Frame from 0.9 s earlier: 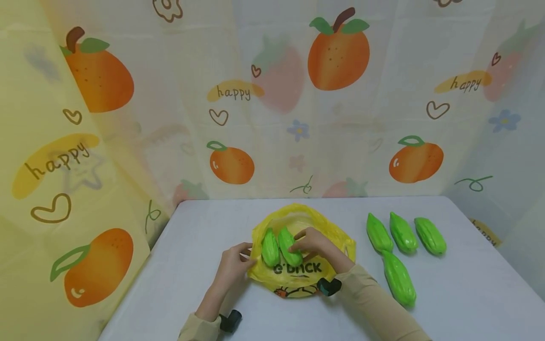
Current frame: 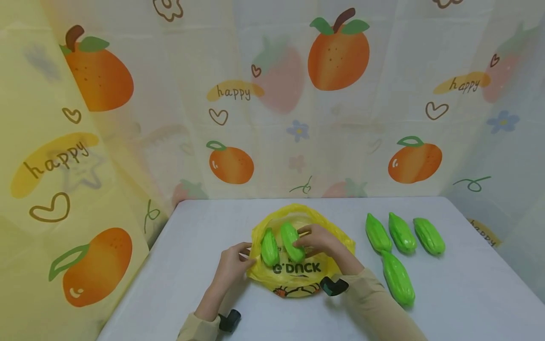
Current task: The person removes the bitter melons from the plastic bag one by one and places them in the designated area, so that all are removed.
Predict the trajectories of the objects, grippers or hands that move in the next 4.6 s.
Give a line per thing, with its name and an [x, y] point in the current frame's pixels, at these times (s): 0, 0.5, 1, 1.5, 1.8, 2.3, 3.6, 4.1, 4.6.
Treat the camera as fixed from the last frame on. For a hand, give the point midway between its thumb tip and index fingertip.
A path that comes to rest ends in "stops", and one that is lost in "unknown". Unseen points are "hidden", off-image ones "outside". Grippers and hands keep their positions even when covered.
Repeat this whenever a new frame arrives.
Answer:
green bitter melon: [291, 242] [297, 240] [304, 236] [313, 232] [323, 230] [335, 229] [379, 233] [388, 235] [400, 238]
right hand: [289, 238] [294, 235] [302, 232] [312, 228] [320, 227] [334, 226] [378, 232] [387, 234] [399, 236]

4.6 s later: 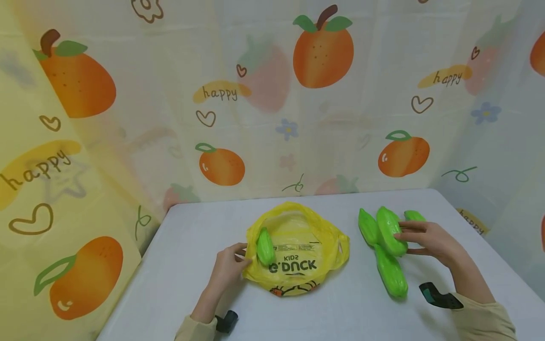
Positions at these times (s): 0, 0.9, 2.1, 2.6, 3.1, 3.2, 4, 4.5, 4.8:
green bitter melon: [391, 232] [408, 250] hidden hidden [417, 270] stops
right hand: [390, 230] [407, 243] unknown

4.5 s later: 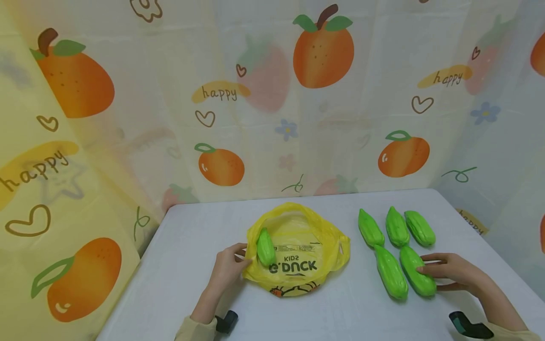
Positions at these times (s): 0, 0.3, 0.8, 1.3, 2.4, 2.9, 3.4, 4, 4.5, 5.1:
right hand: [412, 262] [415, 260] [413, 242] [380, 227] [316, 220] [290, 222] [274, 229] [266, 237] [264, 243] [263, 243]

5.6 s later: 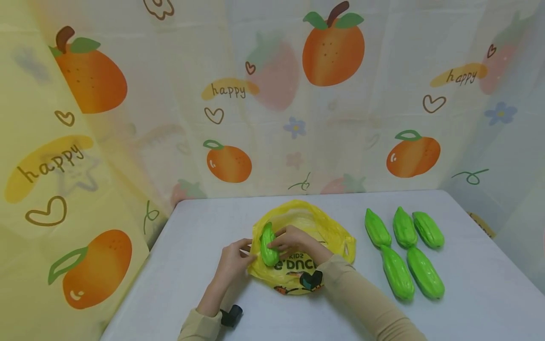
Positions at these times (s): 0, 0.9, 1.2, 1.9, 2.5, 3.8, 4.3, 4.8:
green bitter melon: [269, 244] [277, 241] [281, 239] [293, 236] [307, 235] [344, 233] [364, 231] [379, 230]
right hand: [267, 241] [275, 237] [279, 235] [290, 232] [304, 230] [340, 229] [360, 226] [377, 226]

